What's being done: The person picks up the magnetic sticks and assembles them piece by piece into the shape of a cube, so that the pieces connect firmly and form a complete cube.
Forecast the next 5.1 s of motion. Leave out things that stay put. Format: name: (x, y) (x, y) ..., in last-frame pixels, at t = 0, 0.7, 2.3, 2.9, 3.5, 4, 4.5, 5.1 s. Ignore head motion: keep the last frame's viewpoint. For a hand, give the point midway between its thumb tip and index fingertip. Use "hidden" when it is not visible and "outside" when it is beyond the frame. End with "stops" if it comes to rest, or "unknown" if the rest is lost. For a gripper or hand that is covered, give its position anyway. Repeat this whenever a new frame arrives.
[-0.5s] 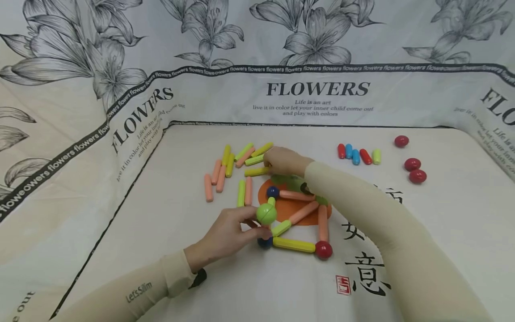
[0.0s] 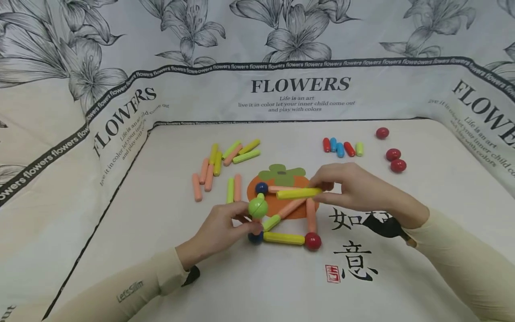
green magnetic ball: (258, 207) (257, 211) (255, 208) (253, 207) (258, 211) (259, 185) (259, 185) (265, 185)
long yellow magnetic stick: (299, 193) (295, 207) (292, 207) (291, 206) (290, 208) (291, 198) (292, 203) (293, 205)
red magnetic ball: (398, 165) (398, 165) (400, 165) (325, 205) (324, 208) (322, 210) (310, 206) (312, 207)
left hand: (270, 223) (291, 207) (290, 209) (291, 209) (296, 210) (219, 176) (281, 177) (297, 208)
right hand: (317, 196) (315, 210) (397, 153) (331, 205) (329, 208) (329, 212) (317, 208) (318, 208)

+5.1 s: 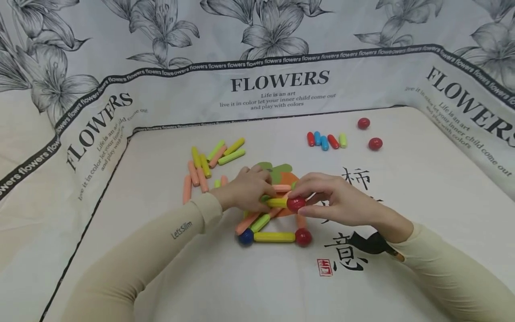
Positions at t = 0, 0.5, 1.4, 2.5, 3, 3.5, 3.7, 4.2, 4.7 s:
green magnetic ball: (250, 185) (255, 184) (241, 194) (241, 203) stops
long yellow magnetic stick: (278, 203) (278, 192) (275, 197) (276, 206) stops
red magnetic ball: (296, 204) (305, 198) (310, 200) (311, 207) stops
long pink magnetic stick: (188, 189) (188, 189) (188, 189) (188, 189) (188, 189) (188, 189) (188, 191) (188, 180) (304, 229)
left hand: (284, 205) (273, 192) (265, 201) (251, 203) (248, 205) (201, 180) (194, 186) (205, 179) (314, 234)
right hand: (302, 205) (312, 202) (317, 206) (319, 214) stops

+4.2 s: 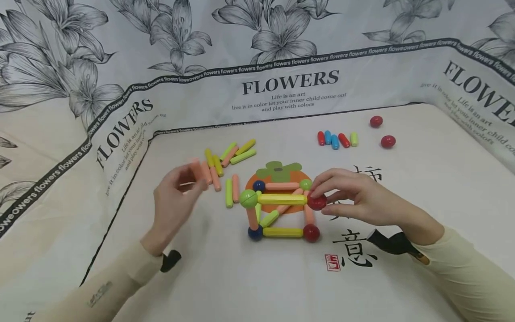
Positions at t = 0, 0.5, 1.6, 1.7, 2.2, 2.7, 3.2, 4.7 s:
long pink magnetic stick: (200, 176) (310, 224) stops
short lime green magnetic stick: (354, 140) (354, 140) (354, 140) (354, 140) (354, 140) (352, 142) hidden (264, 213)
left hand: (215, 176) (319, 229) unknown
right hand: (324, 207) (325, 207) (325, 212) (326, 212) (335, 163) (363, 143) unknown

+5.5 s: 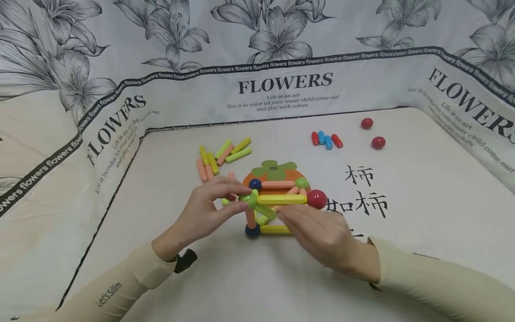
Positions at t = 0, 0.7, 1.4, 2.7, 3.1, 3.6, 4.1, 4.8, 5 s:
long lime green magnetic stick: (225, 200) (227, 191) (225, 196) (294, 229) (294, 228) (301, 247) (305, 252) (296, 226) (293, 224)
left hand: (256, 197) (234, 193) (233, 196) (301, 227) (300, 225) (312, 244) (314, 245) (296, 218) (295, 217)

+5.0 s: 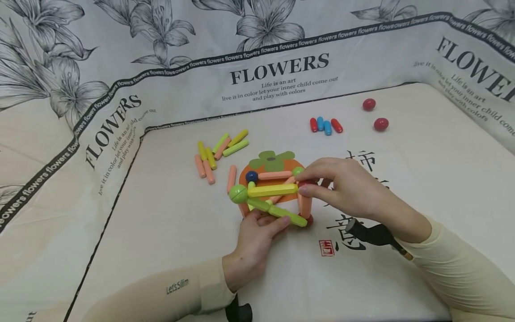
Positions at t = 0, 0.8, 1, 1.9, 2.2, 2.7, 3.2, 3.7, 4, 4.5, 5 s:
green magnetic ball: (238, 194) (238, 194) (238, 194) (235, 195) (236, 196) (236, 199) (237, 200) (234, 170) (235, 158) (245, 156) (243, 149)
long yellow magnetic stick: (273, 191) (271, 191) (270, 194) (268, 193) (269, 195) (270, 196) (270, 197) (255, 184) (243, 179) (241, 177) (243, 169)
red magnetic ball: (307, 185) (304, 188) (304, 190) (303, 190) (303, 191) (305, 194) (305, 197) (280, 202) (255, 204) (239, 206) (244, 195)
long pink magnetic stick: (305, 207) (305, 207) (305, 207) (305, 207) (305, 207) (303, 212) (303, 213) (282, 219) (260, 220) (246, 222) (250, 212)
short lime green magnetic stick: (257, 204) (256, 203) (256, 204) (256, 204) (256, 204) (256, 206) (257, 207) (247, 186) (247, 183) (248, 177) (249, 170)
long lime green magnetic stick: (287, 216) (284, 214) (283, 212) (280, 213) (280, 213) (280, 214) (280, 215) (265, 208) (251, 199) (249, 206) (252, 195)
left hand: (289, 209) (287, 207) (285, 207) (256, 190) (254, 197) (254, 201) (254, 199) (248, 171) (247, 161) (254, 158) (254, 150)
right hand: (304, 186) (301, 189) (302, 192) (300, 192) (301, 191) (297, 164) (299, 175) (312, 178) (311, 198) (303, 218) (301, 197)

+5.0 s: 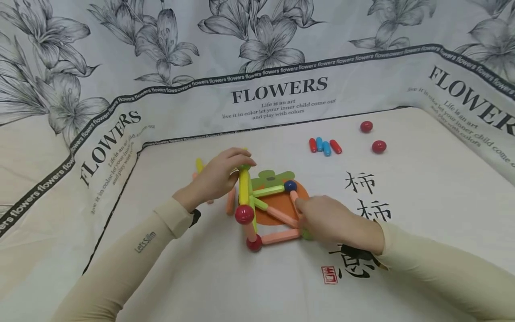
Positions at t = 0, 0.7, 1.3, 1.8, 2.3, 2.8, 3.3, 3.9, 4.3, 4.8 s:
long yellow magnetic stick: (244, 187) (245, 187) (246, 180) (244, 178) stops
long lime green magnetic stick: (234, 166) (234, 166) (234, 166) (234, 166) (234, 166) (229, 163) (266, 194) (257, 213) (261, 213) (248, 208)
left hand: (255, 168) (252, 166) (259, 219) (258, 218) (259, 219) (258, 218) (258, 218) (274, 215) (279, 211) (278, 210)
right hand: (302, 218) (262, 202) (273, 163) (252, 167) (257, 157) (263, 161) (309, 194) (301, 210) unknown

